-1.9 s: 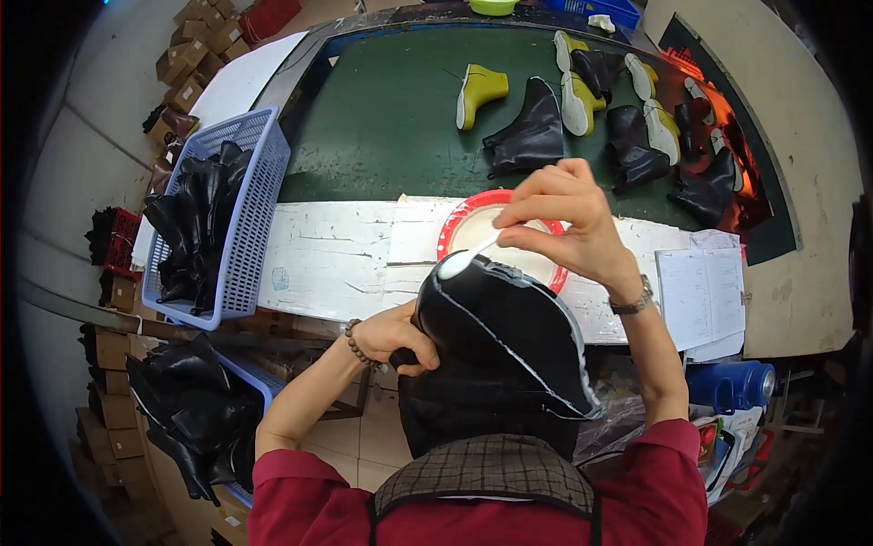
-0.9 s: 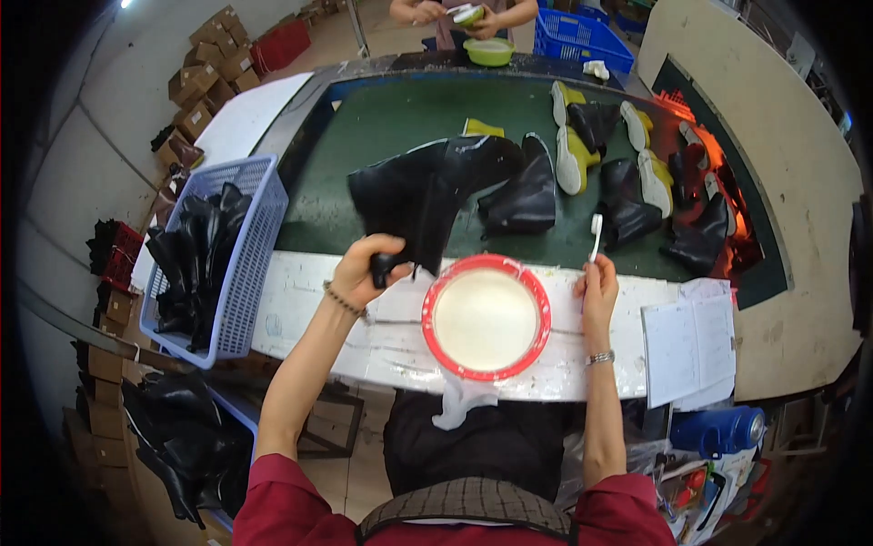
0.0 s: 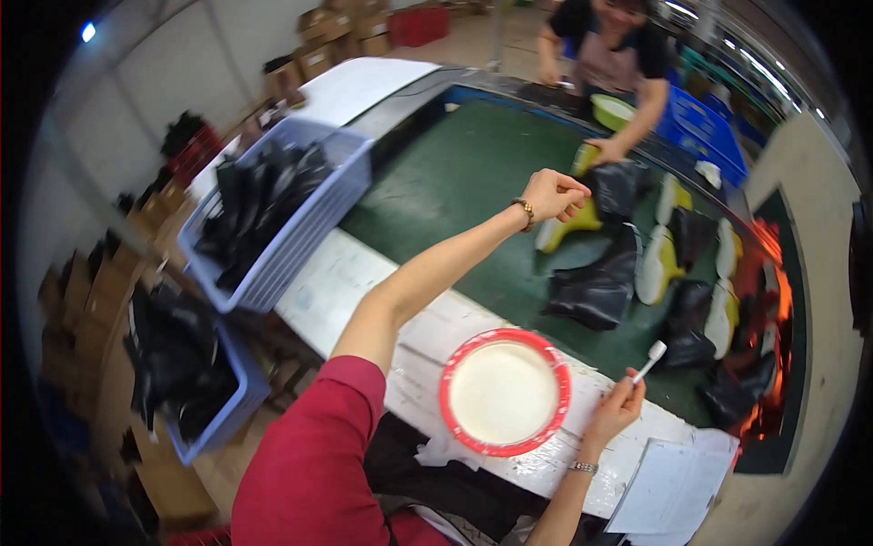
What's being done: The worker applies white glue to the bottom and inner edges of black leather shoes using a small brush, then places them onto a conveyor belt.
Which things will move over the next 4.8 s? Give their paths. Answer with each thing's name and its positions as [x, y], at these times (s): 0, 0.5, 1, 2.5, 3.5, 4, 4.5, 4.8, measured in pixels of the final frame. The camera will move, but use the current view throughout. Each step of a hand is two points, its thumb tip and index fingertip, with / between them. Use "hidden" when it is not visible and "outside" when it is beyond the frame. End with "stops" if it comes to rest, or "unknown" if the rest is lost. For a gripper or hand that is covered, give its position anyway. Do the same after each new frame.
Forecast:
white toothbrush glue brush: [647, 366] [638, 355] [616, 377] [580, 419] [509, 435] [485, 442] [538, 425] [558, 419]
black leather boot upper: hidden [230, 193] [271, 183] [371, 407] [404, 476] [395, 408] [387, 325] [396, 326]
left hand: [576, 194]/[581, 193] [235, 202]/[210, 189] [239, 230]/[218, 197] [410, 374]/[439, 415] [418, 465]/[434, 449] [398, 382]/[409, 365] [401, 329]/[391, 268] [365, 381]/[375, 308]
right hand: [629, 378]/[627, 369] [645, 370]/[620, 378] [630, 396]/[618, 397] [552, 445]/[572, 424] [524, 449]/[530, 436] [496, 457]/[503, 443] [552, 437]/[559, 435] [560, 440]/[571, 437]

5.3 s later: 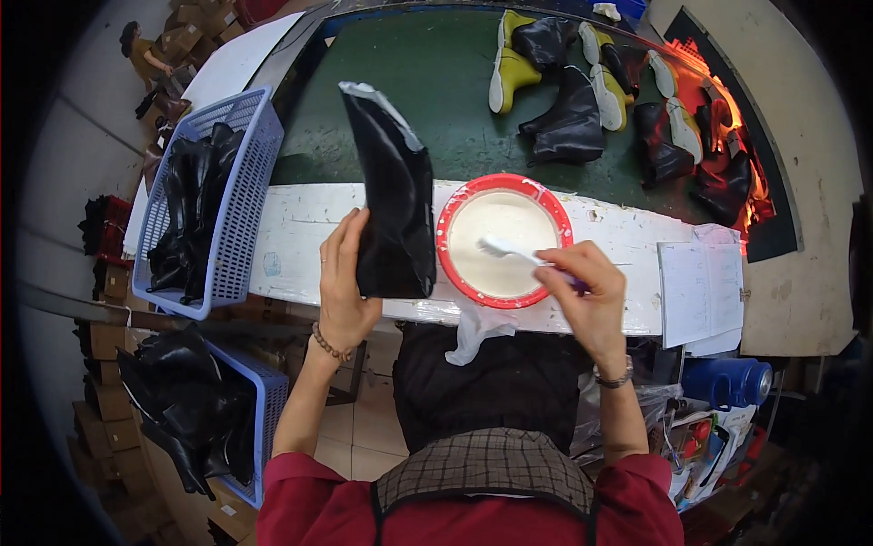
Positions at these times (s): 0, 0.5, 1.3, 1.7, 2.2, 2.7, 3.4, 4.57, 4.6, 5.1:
white toothbrush glue brush: [529, 258] [543, 194] [514, 249] [509, 258] [554, 229] [533, 235] [481, 228] [613, 198] [613, 196] [606, 190]
black leather boot upper: [393, 198] [452, 227] [437, 177] [410, 166] [401, 270] [421, 282] [485, 331] [486, 83] stops
left hand: [369, 277]/[362, 213] [426, 309]/[410, 245] [417, 259]/[393, 192] [384, 246]/[364, 182] [334, 318]/[352, 278] [357, 320]/[381, 272] [414, 355]/[455, 298] [455, 106]/[429, 97] [439, 111]/[425, 107] [370, 253]/[355, 255]
right hand: [541, 272]/[546, 256] [557, 215]/[564, 199] [539, 258]/[543, 237] [534, 271]/[537, 258] [567, 243]/[571, 227] [547, 245]/[548, 229] [513, 232]/[510, 211] [601, 218]/[604, 201] [603, 218]/[606, 202] [600, 212]/[600, 196]

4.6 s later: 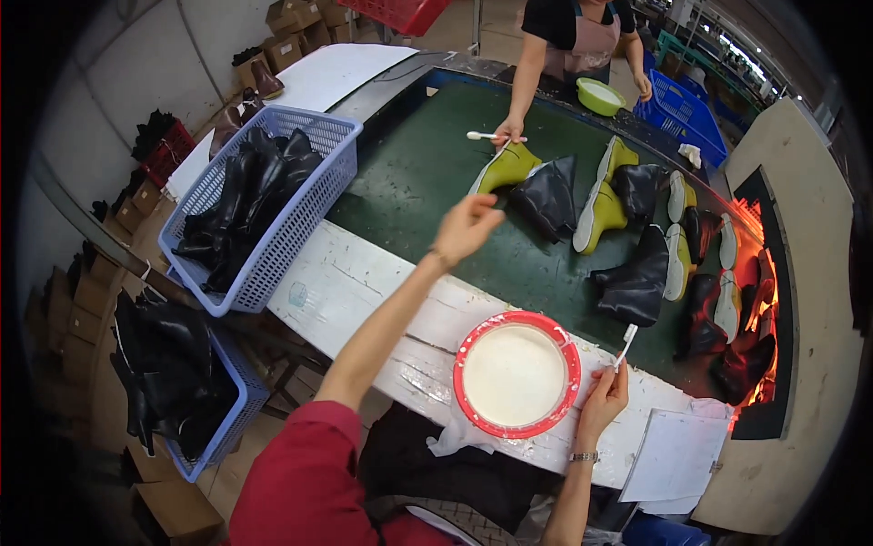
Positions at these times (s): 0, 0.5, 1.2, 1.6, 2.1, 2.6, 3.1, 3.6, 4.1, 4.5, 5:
white toothbrush glue brush: [625, 348] [620, 340] [622, 338] [607, 332] [617, 332] [620, 340] [563, 395] [575, 387] [541, 379] [560, 398] [525, 402]
black leather boot upper: hidden [190, 252] [166, 158] [156, 200] [185, 231] stops
black leather boot upper: hidden hidden hidden [234, 177] [251, 171] [367, 298] [382, 316] [396, 412] [445, 460] [424, 420] [423, 431]
left hand: [494, 215]/[482, 204] [382, 331]/[367, 325] [163, 195]/[157, 185] [166, 215]/[156, 217] [241, 171]/[226, 181] [339, 264]/[349, 248] [405, 302]/[392, 266] [441, 395]/[426, 424] [442, 478]/[476, 431] [441, 421]/[447, 393] [444, 436]/[459, 407]
right hand: [608, 366]/[617, 351] [607, 360]/[613, 344] [608, 357]/[614, 342] [600, 354]/[605, 339] [604, 352]/[610, 338] [612, 365]/[609, 350] [577, 407]/[583, 402] [540, 422]/[571, 378] [519, 413]/[536, 386] [571, 410]/[576, 404] [539, 416]/[545, 402]

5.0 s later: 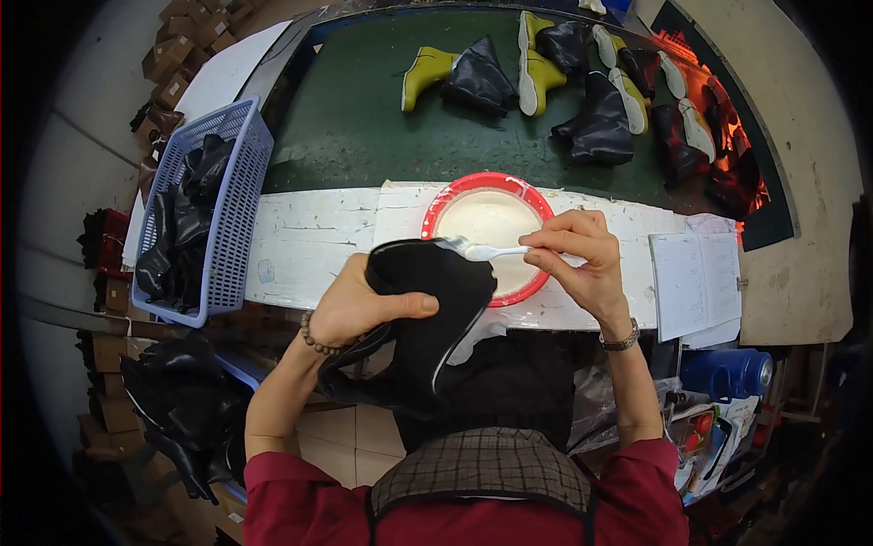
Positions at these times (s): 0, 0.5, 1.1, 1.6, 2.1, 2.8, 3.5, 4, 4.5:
white toothbrush glue brush: [507, 251] [482, 268] [556, 236] [547, 239] [559, 243] [532, 172] [489, 269] [545, 237] [537, 213]
black leather boot upper: [416, 317] [385, 261] [365, 239] [348, 231] [340, 195] [432, 230] [411, 152] [358, 220] [389, 251]
left hand: [437, 312]/[443, 280] [377, 233]/[372, 212] [367, 319]/[337, 233] [335, 305]/[330, 236] [328, 277]/[309, 218] [405, 294]/[372, 239] [397, 221]/[355, 179] [314, 280]/[310, 275] [325, 310]/[328, 273]
right hand: [529, 263]/[527, 244] [509, 275]/[509, 257] [569, 245]/[572, 233] [564, 250]/[567, 243] [576, 256]/[578, 250] [545, 192]/[549, 175] [514, 276]/[514, 255] [562, 244]/[567, 240] [554, 219]/[559, 199]

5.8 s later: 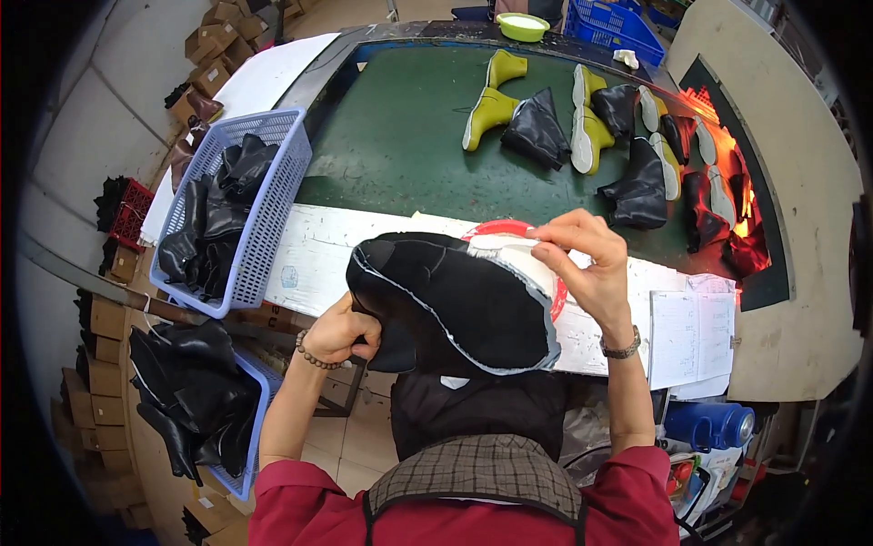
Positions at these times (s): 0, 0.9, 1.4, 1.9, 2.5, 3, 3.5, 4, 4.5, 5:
white toothbrush glue brush: [516, 242] [497, 244] [568, 247] [598, 217] [566, 116] [621, 249] [608, 243] [617, 249] [571, 291] [562, 295]
black leather boot upper: [450, 303] [474, 315] [416, 256] [432, 156] [485, 174] [546, 189] stops
black leather boot upper: hidden hidden hidden hidden hidden hidden [222, 218] [205, 133] [397, 287] [386, 285]
left hand: [369, 338]/[395, 302] [391, 347]/[415, 329] [371, 323]/[382, 299] [416, 218]/[413, 214] [455, 209]/[457, 191] [428, 176]/[439, 143] [221, 196]/[205, 200] [207, 136]/[193, 121] [410, 337]/[426, 317] [398, 275]/[397, 228]
right hand: [537, 252]/[539, 238] [525, 245]/[525, 230] [576, 259]/[579, 248] [590, 235]/[590, 232] [572, 127]/[566, 131] [621, 266]/[612, 269] [606, 260]/[600, 267] [617, 267]/[606, 273] [587, 299]/[590, 292] [575, 306]/[579, 301]

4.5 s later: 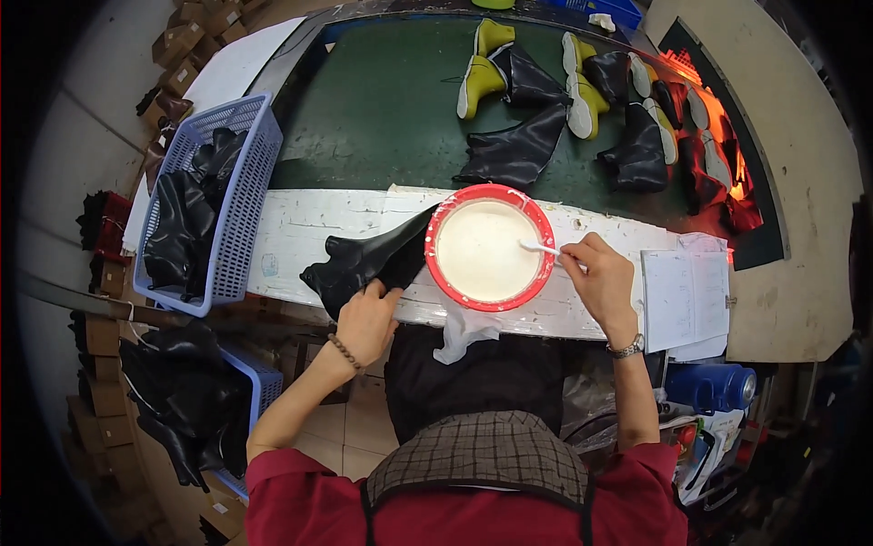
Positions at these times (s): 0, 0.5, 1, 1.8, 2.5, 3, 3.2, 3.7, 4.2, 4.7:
white toothbrush glue brush: [547, 250] [537, 254] [489, 237] [527, 248] [541, 238] [524, 189] [504, 219] [520, 244] [542, 249] [528, 246]
black leather boot upper: [368, 262] [358, 262] [398, 306] [370, 219] [366, 208] [432, 229] [418, 189] [371, 165] [323, 185] [348, 223]
left hand: [387, 313]/[400, 290] [369, 251]/[365, 204] [402, 293]/[400, 280] [376, 208]/[351, 176] [337, 266]/[333, 218] [396, 278]/[381, 236] [393, 250]/[365, 209] [339, 223]/[324, 191] [301, 250]/[297, 236] [311, 292]/[299, 261]
right hand: [564, 257]/[567, 250] [552, 265]/[555, 259] [518, 233]/[519, 218] [540, 254]/[543, 246] [552, 253]/[551, 244] [538, 206]/[538, 191] [525, 231]/[526, 214] [537, 256]/[538, 243] [566, 229]/[568, 234] [539, 254]/[542, 244]

